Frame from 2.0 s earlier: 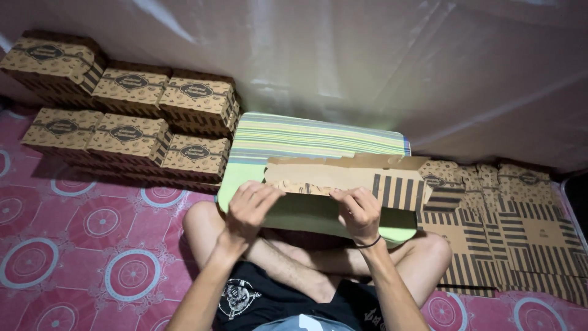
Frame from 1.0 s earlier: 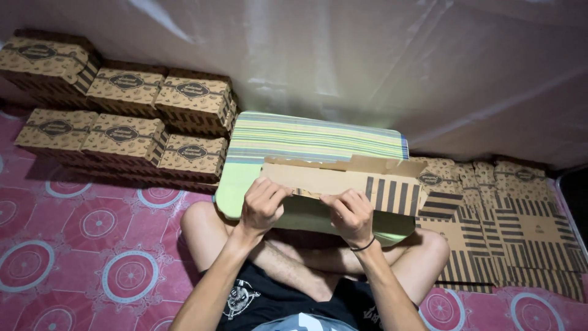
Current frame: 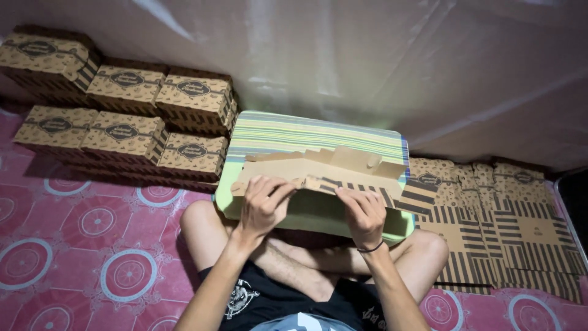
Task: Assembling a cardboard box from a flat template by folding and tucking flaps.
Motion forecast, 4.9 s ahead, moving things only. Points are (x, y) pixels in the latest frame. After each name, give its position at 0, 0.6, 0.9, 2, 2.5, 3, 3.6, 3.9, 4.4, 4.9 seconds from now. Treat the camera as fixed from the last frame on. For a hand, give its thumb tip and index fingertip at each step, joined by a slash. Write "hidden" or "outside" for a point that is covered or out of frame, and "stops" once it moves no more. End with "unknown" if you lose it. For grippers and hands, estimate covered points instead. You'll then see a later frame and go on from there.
brown striped cardboard box template: (329, 177) (317, 175) (309, 175) (289, 172) (281, 174) (279, 173) (290, 174) (322, 177) (327, 174) (316, 172)
left hand: (289, 186)/(295, 188) (311, 191)/(313, 193) (298, 192)/(306, 195) (311, 188)/(319, 191) (325, 191)/(333, 195) (332, 197)/(337, 201) (336, 205)/(342, 206) (346, 208)/(346, 223) (322, 216)/(316, 221) (290, 211)/(294, 204)
right hand: (345, 191)/(335, 192) (337, 193)/(324, 194) (331, 193)/(323, 190) (365, 198)/(355, 195) (366, 197)/(357, 199) (363, 199)/(358, 201) (375, 205)/(373, 210) (421, 201)/(424, 190) (393, 217)/(390, 216) (348, 236)/(368, 212)

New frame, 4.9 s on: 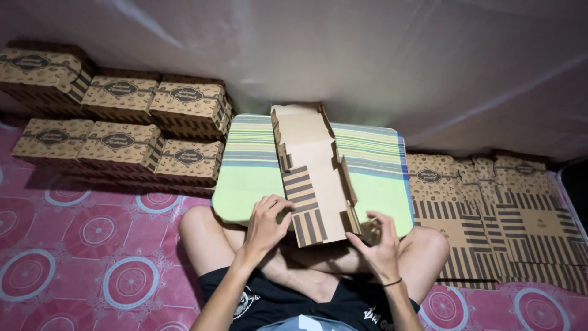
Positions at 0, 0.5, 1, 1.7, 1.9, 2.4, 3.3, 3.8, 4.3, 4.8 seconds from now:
left hand: (289, 214)/(293, 206) (315, 236)/(291, 196) (283, 223)/(293, 191) (295, 229)/(280, 192) (289, 207)/(281, 181) (285, 198)/(283, 196) (357, 215)/(348, 202) (356, 211)/(346, 192) (355, 213)/(353, 199) (357, 209)/(351, 198)
right hand: (347, 237)/(367, 212) (355, 243)/(363, 221) (341, 264)/(342, 224) (362, 217)/(368, 207) (361, 205)/(371, 198) (355, 204)/(363, 213) (357, 202)/(357, 199) (370, 208)/(372, 195) (357, 211)/(368, 192) (357, 210)/(368, 191)

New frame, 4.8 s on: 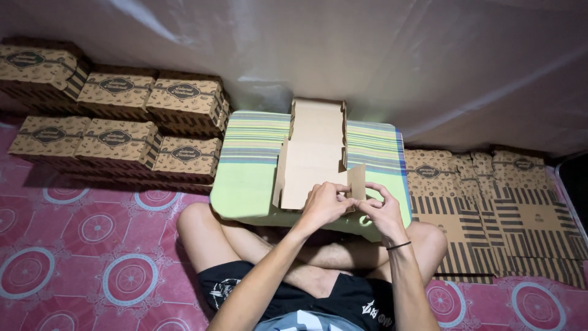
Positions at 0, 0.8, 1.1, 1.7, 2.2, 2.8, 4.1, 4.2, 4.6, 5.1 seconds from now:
left hand: (353, 203)/(348, 193) (352, 202)/(348, 195) (351, 202)/(351, 197) (352, 201)/(351, 197) (350, 204)/(351, 198) (350, 205)/(350, 195) (287, 193)/(280, 185) (287, 196)/(282, 187) (280, 196)/(278, 183) (295, 203)/(285, 189)
right hand: (353, 205)/(364, 186) (355, 207)/(364, 185) (356, 207)/(366, 185) (353, 203)/(363, 184) (359, 204)/(363, 185) (359, 200)/(364, 190) (357, 195)/(365, 168) (346, 191)/(355, 170) (295, 202)/(298, 201) (301, 201)/(296, 200)

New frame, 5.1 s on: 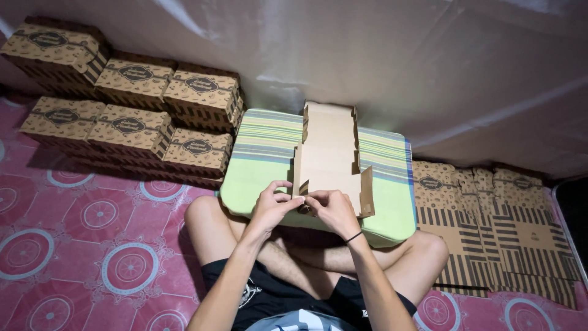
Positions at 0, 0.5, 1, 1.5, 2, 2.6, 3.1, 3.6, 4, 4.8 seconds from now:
left hand: (305, 202)/(295, 187) (306, 202)/(295, 188) (306, 202)/(295, 187) (303, 198)/(294, 187) (300, 197)/(293, 190) (309, 201)/(303, 190) (292, 195)/(293, 170) (292, 195)/(293, 176) (292, 196)/(290, 169) (298, 176)/(305, 146)
right hand: (311, 201)/(306, 199) (310, 203)/(305, 199) (309, 202)/(307, 199) (310, 207)/(308, 199) (311, 205)/(307, 199) (318, 203)/(314, 204) (355, 201)/(377, 187) (363, 210)/(367, 212) (362, 210)/(368, 208) (351, 186)/(360, 156)

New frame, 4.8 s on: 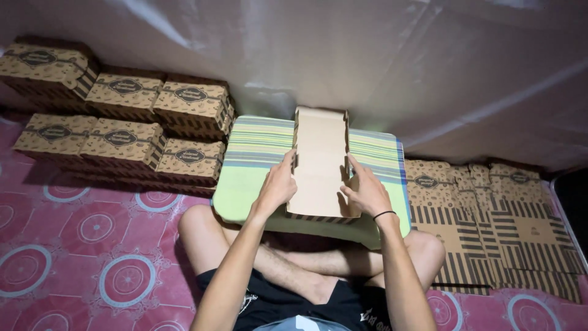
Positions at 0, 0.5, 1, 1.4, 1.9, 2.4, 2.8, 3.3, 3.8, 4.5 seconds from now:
left hand: (289, 180)/(293, 150) (293, 174)/(293, 154) (303, 170)/(292, 161) (293, 166)/(297, 149) (316, 165)/(314, 168) (307, 167)/(304, 168) (305, 169)/(301, 167) (304, 166)/(304, 163) (358, 175)/(351, 176) (349, 174)/(351, 174)
right hand: (342, 187)/(349, 156) (345, 181)/(352, 169) (351, 180)/(360, 171) (348, 181)/(342, 160) (334, 176)/(331, 163) (349, 176)/(343, 168) (350, 174)/(341, 170) (351, 174)/(358, 155) (355, 181)/(368, 164) (357, 177)/(367, 168)

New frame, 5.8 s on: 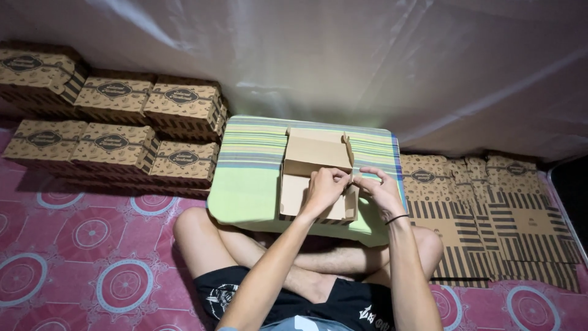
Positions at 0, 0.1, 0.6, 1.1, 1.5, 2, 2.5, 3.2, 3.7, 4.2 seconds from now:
left hand: (348, 179)/(350, 179) (350, 180)/(350, 180) (351, 180)/(348, 181) (334, 181)/(337, 178) (292, 173)/(282, 160) (295, 186)/(286, 170) (289, 184)/(283, 167) (296, 180)/(290, 174) stops
right hand: (354, 179)/(362, 169) (354, 181)/(362, 169) (358, 176)/(362, 169) (354, 181)/(363, 163) (354, 179)/(363, 158) (351, 179)/(361, 156) (294, 173)/(297, 173) (297, 176)/(295, 189) (302, 180)/(301, 178) (299, 183)/(301, 180)

